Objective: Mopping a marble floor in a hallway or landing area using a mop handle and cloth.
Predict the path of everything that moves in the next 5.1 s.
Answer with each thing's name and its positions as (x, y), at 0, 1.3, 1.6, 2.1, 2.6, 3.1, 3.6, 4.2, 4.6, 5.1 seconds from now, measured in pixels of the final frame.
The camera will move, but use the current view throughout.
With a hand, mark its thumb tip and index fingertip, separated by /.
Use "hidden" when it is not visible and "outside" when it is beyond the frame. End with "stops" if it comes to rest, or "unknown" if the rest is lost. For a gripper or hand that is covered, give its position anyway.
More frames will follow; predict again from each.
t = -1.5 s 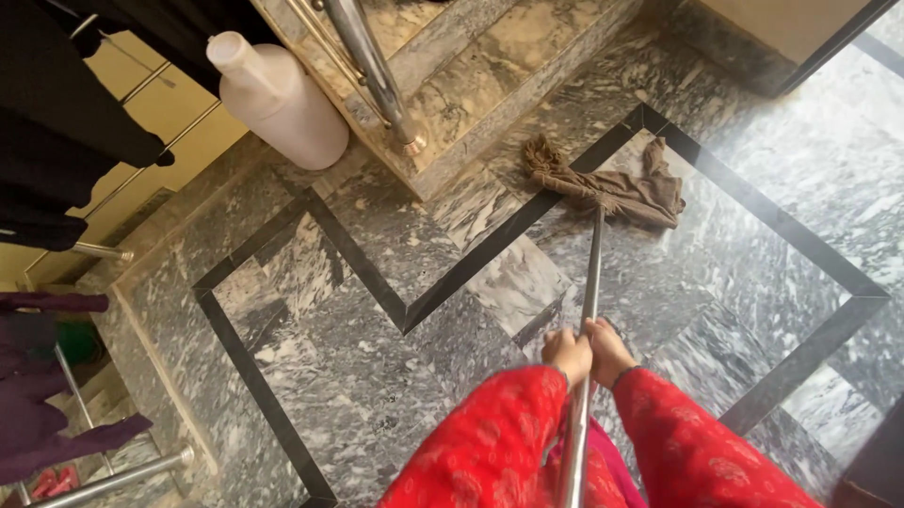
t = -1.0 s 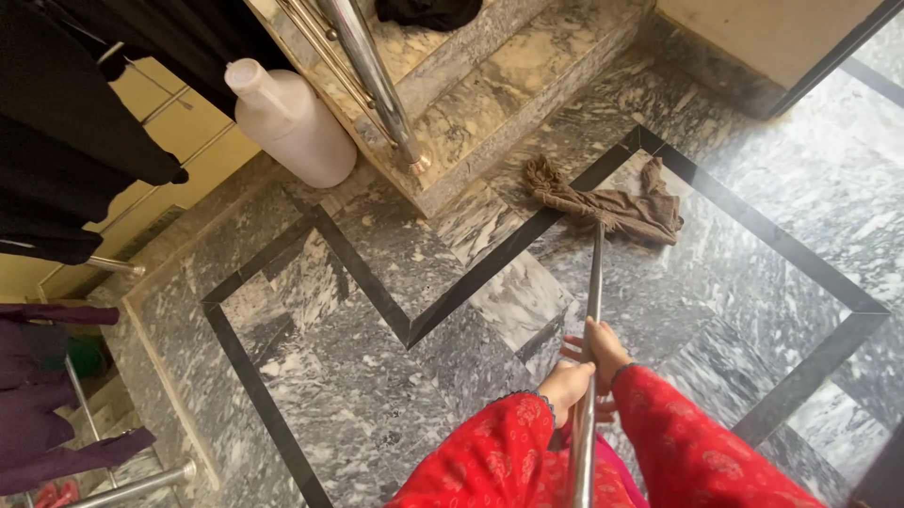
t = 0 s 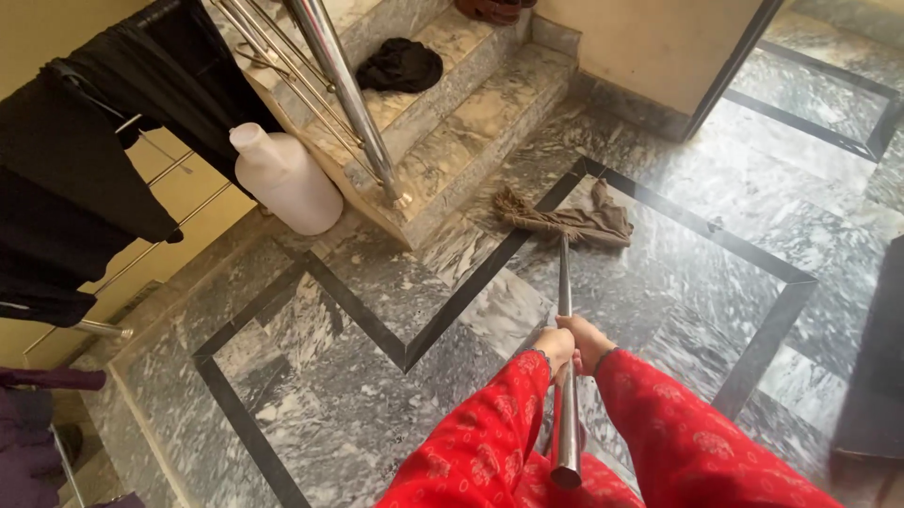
steel-handled mop with brown cloth: (565, 231) (592, 106) (594, 96) (586, 84) (585, 86) (587, 129) (583, 197) (555, 269) (534, 334) (519, 447)
left hand: (566, 335)/(576, 342) (598, 203)/(608, 208) (599, 181)/(611, 190) (610, 181)/(618, 189) (593, 185)/(603, 193) (599, 234)/(608, 240) (603, 319)/(614, 322) (576, 395)/(587, 396) (548, 466)/(558, 466) outside
right hand: (557, 316)/(551, 330) (592, 195)/(592, 200) (593, 188)/(596, 192) (606, 190)/(613, 192) (590, 188)/(592, 191) (592, 230)/(591, 232) (594, 301)/(592, 305) (561, 363)/(565, 375) (537, 439)/(540, 446) outside

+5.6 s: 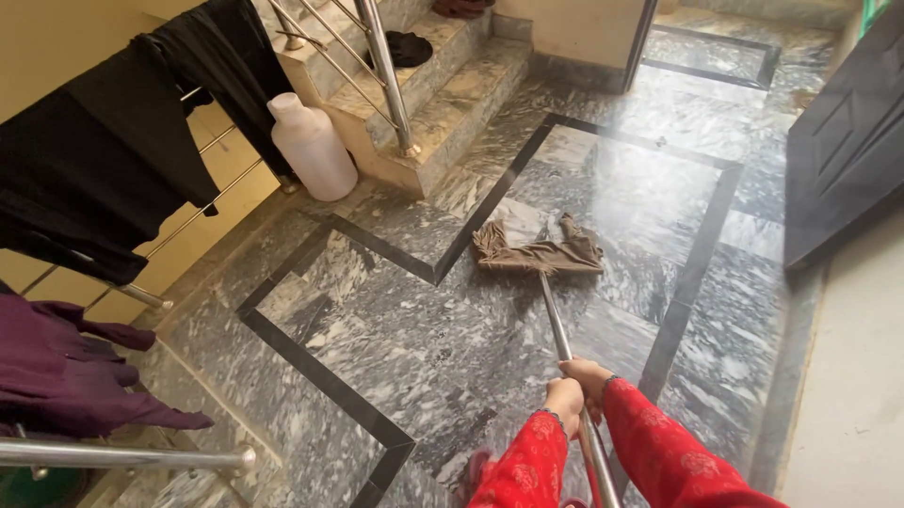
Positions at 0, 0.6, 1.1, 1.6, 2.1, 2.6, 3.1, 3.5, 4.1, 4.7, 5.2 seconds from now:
steel-handled mop with brown cloth: (541, 267) (527, 272) (537, 278) (520, 238) (519, 207) (517, 211) (505, 210) (502, 204) (512, 194) (552, 170) (574, 135)
left hand: (575, 379)/(588, 382) (555, 376)/(565, 378) (533, 353)/(542, 355) (484, 314)/(492, 320) (487, 295)/(493, 303) (493, 305)/(499, 313) (488, 305)/(493, 308) (481, 299)/(487, 306) (474, 281)/(481, 288) (520, 258)/(524, 261) (541, 205)/(547, 210)
right hand: (562, 365)/(563, 370) (540, 359)/(548, 385) (528, 346)/(524, 363) (486, 301)/(482, 310) (489, 283)/(489, 288) (492, 295)/(491, 302) (497, 296)/(497, 305) (493, 297)/(502, 301) (490, 281)/(505, 287) (523, 249)/(534, 256) (542, 202)/(542, 210)

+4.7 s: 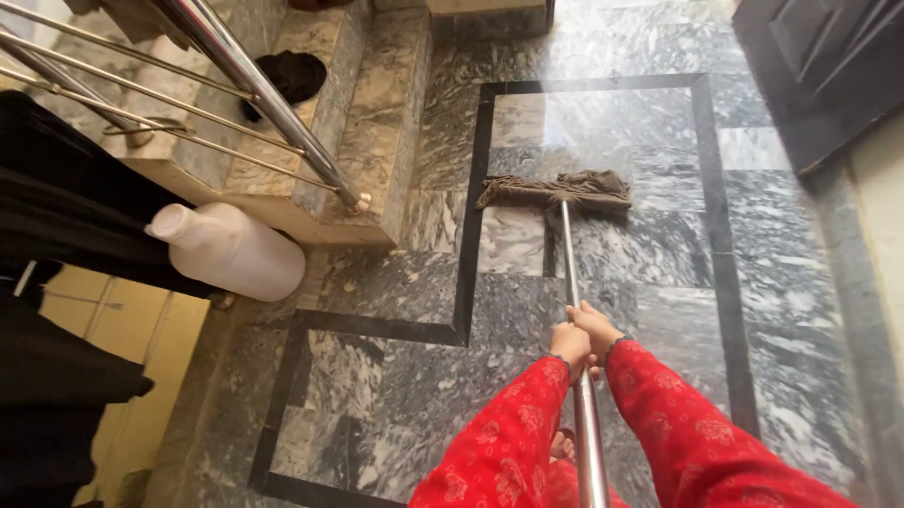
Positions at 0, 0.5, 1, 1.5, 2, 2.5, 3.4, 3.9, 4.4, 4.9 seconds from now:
steel-handled mop with brown cloth: (564, 199) (574, 145) (565, 77) (568, 44) (583, 9) outside outside outside outside (568, 26)
left hand: (582, 333)/(586, 331) (578, 256)/(587, 258) (582, 181)/(590, 180) (586, 133)/(592, 139) (602, 86)/(611, 87) (602, 56)/(606, 58) (627, 4)/(630, 11) (624, 15)/(630, 21) (615, 51)/(625, 52) (607, 111)/(616, 112)
right hand: (567, 307)/(576, 302) (566, 241)/(565, 246) (573, 180)/(581, 183) (580, 143)/(584, 153) (591, 95)/(601, 102) (595, 58)/(600, 67) (617, 13)/(617, 27) (618, 28)/(620, 40) (606, 66)/(614, 78) (594, 113)/(601, 119)

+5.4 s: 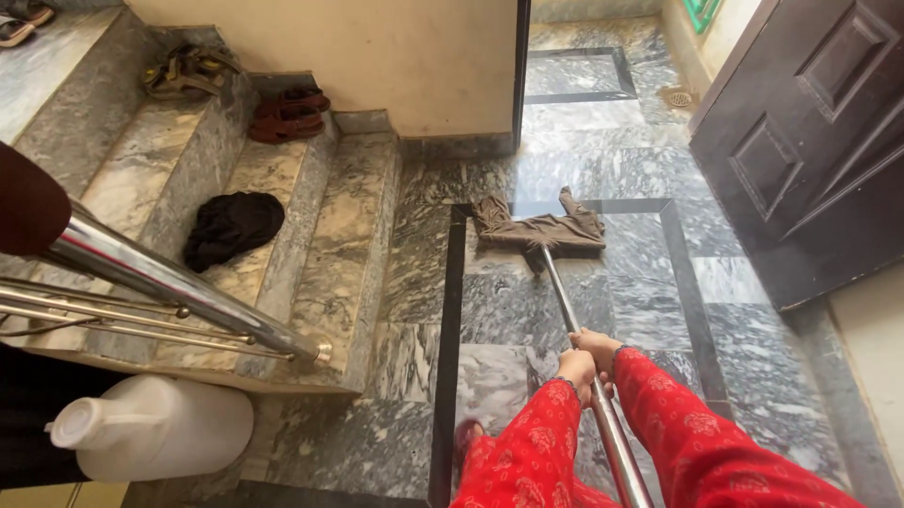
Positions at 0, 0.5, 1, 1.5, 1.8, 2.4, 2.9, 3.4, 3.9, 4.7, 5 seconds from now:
steel-handled mop with brown cloth: (542, 244) (547, 273) (533, 335) (544, 411) (512, 446) outside outside outside outside outside outside
left hand: (583, 352)/(591, 355) (574, 389)/(587, 395) (559, 480)/(570, 480) outside outside outside outside outside outside outside outside
right hand: (569, 334)/(571, 345) (562, 366)/(563, 376) (546, 441)/(546, 444) outside outside outside outside outside outside outside outside

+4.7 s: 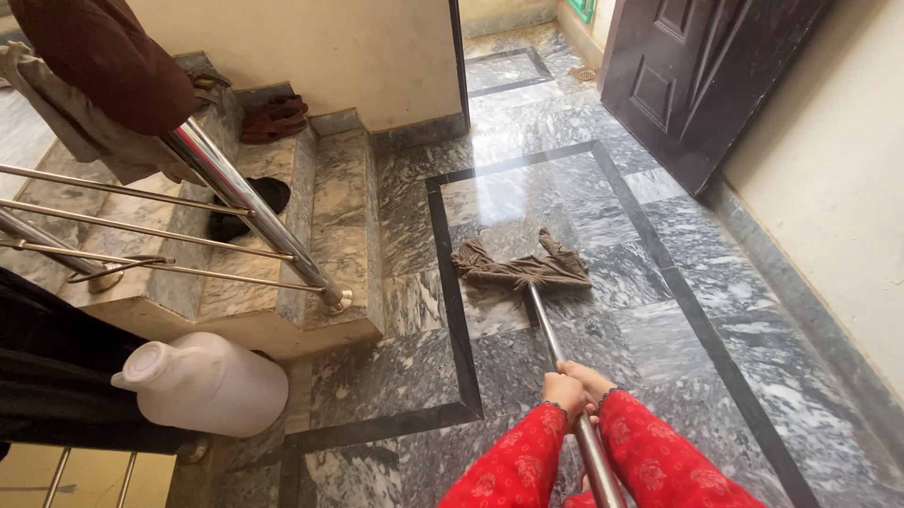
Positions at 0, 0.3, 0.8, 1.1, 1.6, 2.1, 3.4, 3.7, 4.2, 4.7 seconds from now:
steel-handled mop with brown cloth: (530, 279) (550, 281) (581, 300) (609, 304) (621, 301) (625, 282) (639, 159) (640, 150) (634, 127) (632, 113)
left hand: (573, 382)/(574, 383) (603, 385)/(604, 389) (655, 410)/(651, 407) (682, 427)/(682, 423) (651, 426)/(655, 438) (635, 393)/(643, 404) (644, 234)/(651, 239) (639, 214)/(646, 219) (630, 184)/(636, 191) (646, 183)/(646, 190)
right hand: (554, 365)/(554, 388) (587, 366)/(579, 385) (634, 383)/(628, 402) (650, 396)/(642, 411) (639, 407)/(626, 418) (627, 382)/(628, 383) (640, 240)/(644, 248) (638, 223)/(635, 229) (630, 197)/(631, 203) (645, 190)/(649, 198)

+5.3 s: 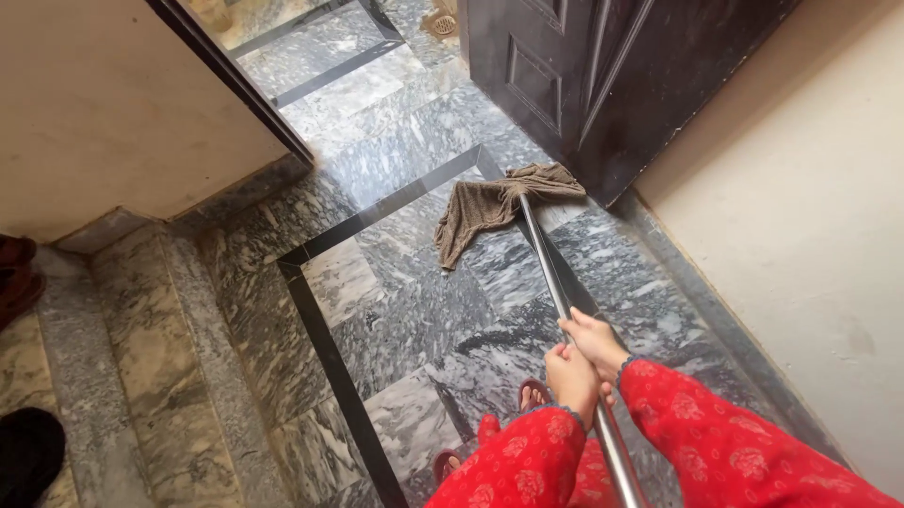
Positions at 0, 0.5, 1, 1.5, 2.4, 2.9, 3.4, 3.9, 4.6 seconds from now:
steel-handled mop with brown cloth: (521, 192) (516, 200) (478, 224) (475, 184) (499, 146) (497, 167) (472, 187) (467, 191) (453, 140)
left hand: (569, 344)/(566, 342) (543, 334)/(552, 347) (514, 337)/(522, 347) (535, 317)/(539, 327) (528, 286)/(545, 305) (538, 295)/(565, 310) (516, 314)/(534, 329) (517, 321)/(536, 337) (516, 274)/(539, 287)
right hand: (562, 322)/(571, 308) (536, 334)/(556, 305) (503, 337)/(525, 307) (525, 318)/(537, 283) (517, 281)/(521, 255) (529, 276)/(531, 286) (505, 289)/(509, 307) (496, 313)/(510, 318) (494, 265)/(506, 268)

